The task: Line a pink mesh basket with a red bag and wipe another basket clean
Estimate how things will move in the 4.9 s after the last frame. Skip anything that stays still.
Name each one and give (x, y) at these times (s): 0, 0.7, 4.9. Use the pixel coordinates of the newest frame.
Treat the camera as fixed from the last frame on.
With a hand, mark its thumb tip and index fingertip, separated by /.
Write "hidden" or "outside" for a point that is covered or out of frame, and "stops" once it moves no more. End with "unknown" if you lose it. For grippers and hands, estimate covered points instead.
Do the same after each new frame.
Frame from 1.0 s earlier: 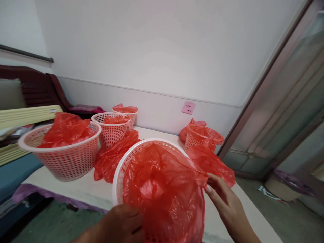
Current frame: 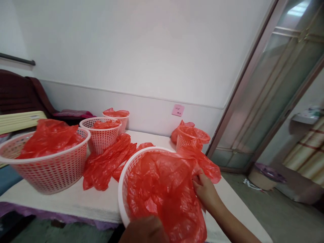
pink mesh basket: (159, 196) (160, 189) (152, 178)
red plastic bag: (165, 194) (163, 187) (156, 173)
right hand: (191, 177)/(188, 168) (185, 166)/(184, 161) (184, 163)/(180, 159)

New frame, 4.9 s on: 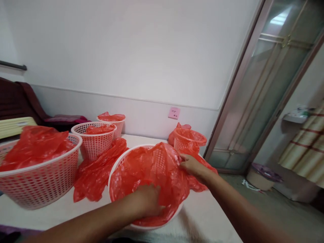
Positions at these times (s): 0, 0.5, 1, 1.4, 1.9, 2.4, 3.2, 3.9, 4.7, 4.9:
pink mesh basket: (146, 186) (147, 183) (146, 186) (148, 196) (156, 199) (158, 205) (158, 207) (157, 207) (154, 208) (152, 209)
red plastic bag: (151, 181) (151, 177) (150, 179) (152, 189) (158, 195) (161, 202) (160, 209) (160, 212) (156, 208) (156, 206)
left hand: (167, 208)/(160, 194) (164, 219)/(168, 214) (164, 220)/(176, 203) (177, 223)/(182, 218) (187, 230)/(190, 226) outside/(186, 231) (153, 166)/(149, 174) (161, 180)/(159, 181) (155, 157)/(152, 158) (151, 154)/(149, 154)
right hand: (180, 168)/(175, 164) (179, 151)/(176, 161) unknown

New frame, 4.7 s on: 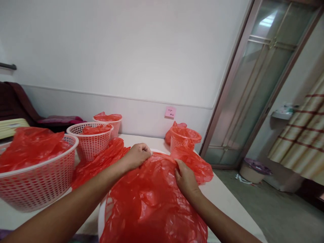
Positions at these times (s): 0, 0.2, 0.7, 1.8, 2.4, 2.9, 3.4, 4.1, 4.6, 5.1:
pink mesh basket: (152, 202) (150, 202) (148, 202) (156, 196) (155, 192) (154, 186) (149, 178) (146, 177) stops
red plastic bag: (154, 201) (153, 199) (150, 198) (157, 195) (159, 186) (157, 180) (153, 168) (148, 164) stops
left hand: (151, 153)/(149, 155) (148, 151)/(146, 151) (144, 148)/(139, 151) (125, 162)/(119, 165) (119, 166)/(121, 171) (120, 171)/(121, 171) (121, 172)/(120, 169) (118, 170)/(117, 171) (115, 176)/(114, 174) unknown
right hand: (177, 167)/(172, 161) (175, 167)/(170, 162) (173, 167)/(167, 163) (177, 166)/(173, 162) (181, 167)/(177, 165) (179, 166)/(176, 165) (174, 159)/(176, 159) (179, 164)/(178, 171) (174, 173)/(177, 177) (170, 178)/(171, 178)

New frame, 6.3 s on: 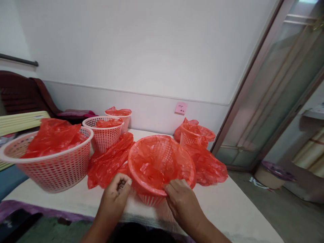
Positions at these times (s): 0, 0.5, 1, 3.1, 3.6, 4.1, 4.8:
pink mesh basket: (160, 171) (155, 173) (147, 173) (159, 200) (153, 204) (155, 200) (151, 208)
red plastic bag: (161, 165) (155, 169) (145, 169) (158, 196) (151, 199) (151, 198) (150, 203)
left hand: (134, 181)/(132, 185) (147, 201)/(141, 203) (131, 203)/(129, 201) (152, 233)/(160, 216) unknown
right hand: (168, 192)/(165, 196) (179, 215)/(165, 201) (189, 175)/(182, 178) (192, 168)/(191, 173) (186, 192)/(182, 192) (191, 191)/(188, 193) (189, 194)/(184, 195)

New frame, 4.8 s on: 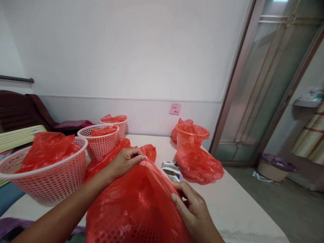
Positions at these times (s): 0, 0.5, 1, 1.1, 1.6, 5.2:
pink mesh basket: (138, 209) (140, 203) (141, 203) (143, 203) (158, 209) (159, 182)
red plastic bag: (138, 205) (140, 200) (141, 200) (143, 199) (157, 205) (160, 181)
left hand: (145, 156)/(139, 162) (147, 149)/(140, 153) (147, 148)/(140, 150) (145, 146)/(141, 149) (150, 152)/(147, 162) unknown
right hand: (173, 192)/(170, 194) (178, 176)/(179, 187) (177, 174)/(180, 183) (185, 168)/(185, 172) (175, 169)/(178, 175) (185, 171)/(184, 172)

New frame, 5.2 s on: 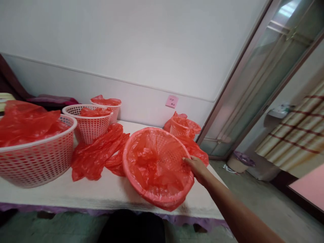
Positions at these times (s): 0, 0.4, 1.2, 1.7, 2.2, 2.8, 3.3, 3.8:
pink mesh basket: (156, 169) (148, 173) (145, 176) (146, 174) (149, 175) stops
red plastic bag: (157, 168) (149, 166) (145, 170) (146, 164) (149, 163) (148, 162) (149, 166) (149, 169)
right hand: (182, 160)/(181, 161) (179, 162)/(178, 161) (175, 160)/(174, 162) (175, 157)/(174, 162) (180, 154)/(175, 161) (186, 177)/(183, 166) (175, 187)/(172, 183) (188, 170)/(182, 161)

